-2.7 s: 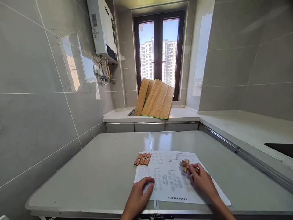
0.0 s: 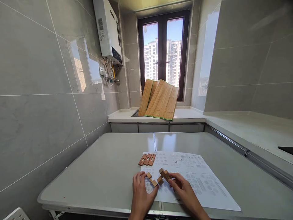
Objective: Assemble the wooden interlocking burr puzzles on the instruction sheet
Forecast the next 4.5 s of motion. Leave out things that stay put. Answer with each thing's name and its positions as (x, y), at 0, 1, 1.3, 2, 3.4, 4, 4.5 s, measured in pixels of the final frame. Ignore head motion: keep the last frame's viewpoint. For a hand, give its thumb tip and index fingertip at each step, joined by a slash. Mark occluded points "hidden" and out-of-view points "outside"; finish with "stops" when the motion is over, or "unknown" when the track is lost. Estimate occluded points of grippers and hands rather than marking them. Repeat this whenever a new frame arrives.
light wooden burr puzzle (notched blocks): (158, 178) (161, 179) (160, 180) (152, 181) (153, 180) (147, 171) (143, 173)
left hand: (155, 186)/(150, 175) (159, 185)/(159, 185) (157, 185)/(158, 184) (152, 182)/(153, 180) (157, 188)/(152, 170) (149, 169)/(143, 162) (133, 170)/(134, 171)
right hand: (169, 179)/(166, 175) (167, 181)/(164, 179) (166, 183)/(164, 178) (157, 189)/(158, 177) (182, 181)/(180, 180) (184, 182)/(183, 182) (185, 183)/(183, 183)

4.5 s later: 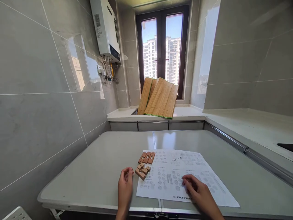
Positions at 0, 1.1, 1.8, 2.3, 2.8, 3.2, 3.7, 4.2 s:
left hand: (132, 169)/(133, 170) (136, 172)/(135, 182) (137, 171)/(135, 183) (136, 172)/(135, 183) (136, 172)/(135, 183) (136, 172)/(135, 182) (136, 172)/(135, 183) (144, 167)/(144, 172)

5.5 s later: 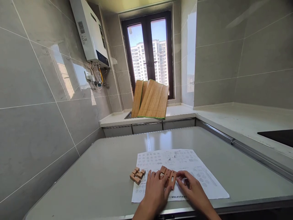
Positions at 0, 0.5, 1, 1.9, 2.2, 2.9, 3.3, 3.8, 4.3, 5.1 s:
flat reddish wooden piece with slot and notch: (163, 170) (164, 172) (164, 171) (165, 177) (165, 179) (168, 183) (168, 183) (168, 182) (157, 174) (154, 173)
flat reddish wooden piece with slot and notch: (168, 175) (168, 183) (168, 183) (168, 183) (168, 183) (168, 183) (168, 183) (168, 182) (168, 182) (173, 171)
flat reddish wooden piece with closed slot: (172, 179) (175, 181) (178, 178) (173, 175) (173, 177) (168, 182) (168, 183) (167, 183) (158, 172) (154, 171)
left hand: (171, 185)/(171, 174) (163, 176)/(161, 177) (161, 172)/(162, 177) (159, 177)/(156, 183) (159, 177)/(156, 185) (161, 180)/(159, 187) (162, 180)/(161, 188) (161, 180)/(161, 187) (157, 177)/(158, 182) (155, 177)/(156, 175)
right hand: (177, 178)/(175, 176) (175, 188)/(174, 171) (177, 183)/(178, 169) (175, 185)/(176, 170) (175, 188)/(176, 171) (171, 197)/(171, 174) (172, 197)/(170, 174) (172, 194)/(170, 171) (168, 184)/(170, 171) (182, 170)/(178, 163)

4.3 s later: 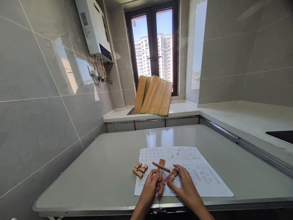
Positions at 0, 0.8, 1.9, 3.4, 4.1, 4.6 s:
flat reddish wooden piece with slot and notch: (160, 169) (156, 167) (153, 167) (158, 170) (160, 172) (161, 173)
flat reddish wooden piece with slot and notch: (172, 176) (178, 166) (153, 175) (158, 168) (159, 170) (160, 171)
flat reddish wooden piece with closed slot: (161, 167) (156, 166) (153, 168) (160, 169) (161, 171) (161, 173)
left hand: (159, 172)/(160, 176) (158, 171)/(158, 170) (151, 168)/(154, 172) (154, 171)/(156, 176) (154, 172)/(156, 178) (154, 170)/(155, 175)
right hand: (170, 179)/(173, 166) (185, 165)/(181, 159) (163, 173)/(160, 171) (165, 171)/(164, 169) (165, 174)/(165, 175) (167, 176)/(165, 174)

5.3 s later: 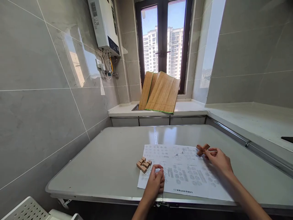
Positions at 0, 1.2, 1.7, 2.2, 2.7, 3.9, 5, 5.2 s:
light wooden burr puzzle (notched blocks): (144, 164) (146, 161) (175, 175) (174, 176) (171, 174) (170, 178) (165, 173) (166, 174)
left hand: (164, 168)/(163, 171) (149, 164)/(142, 153) (180, 186)/(176, 164) (176, 188)/(169, 166) (170, 185)/(164, 163) (175, 196)/(170, 170) (171, 185)/(163, 164) (172, 188)/(165, 166)
right hand: (204, 150)/(209, 151) (193, 170)/(192, 171) (194, 170)/(193, 172) (182, 185)/(181, 178) (182, 170)/(176, 166) (175, 177)/(172, 172) (178, 182)/(174, 176) (176, 182)/(171, 177)

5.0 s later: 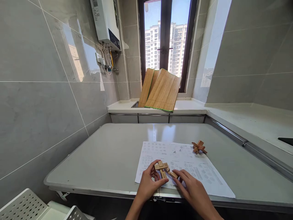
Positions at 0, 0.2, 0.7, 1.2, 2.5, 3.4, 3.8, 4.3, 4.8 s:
light wooden burr puzzle (notched blocks): (163, 169) (164, 170) (165, 175) (163, 173) (196, 153) stops
left hand: (168, 181)/(161, 161) (169, 183)/(163, 162) (171, 189)/(168, 168) (170, 187)/(164, 164) (166, 180)/(166, 171) (146, 165)/(147, 159) (144, 166)/(141, 156) (143, 171)/(142, 159) (142, 169)/(143, 162)
right hand: (175, 178)/(171, 172) (173, 178)/(168, 173) (170, 179)/(163, 173) (172, 174)/(167, 168) (197, 157)/(203, 156) (192, 169)/(192, 171) stops

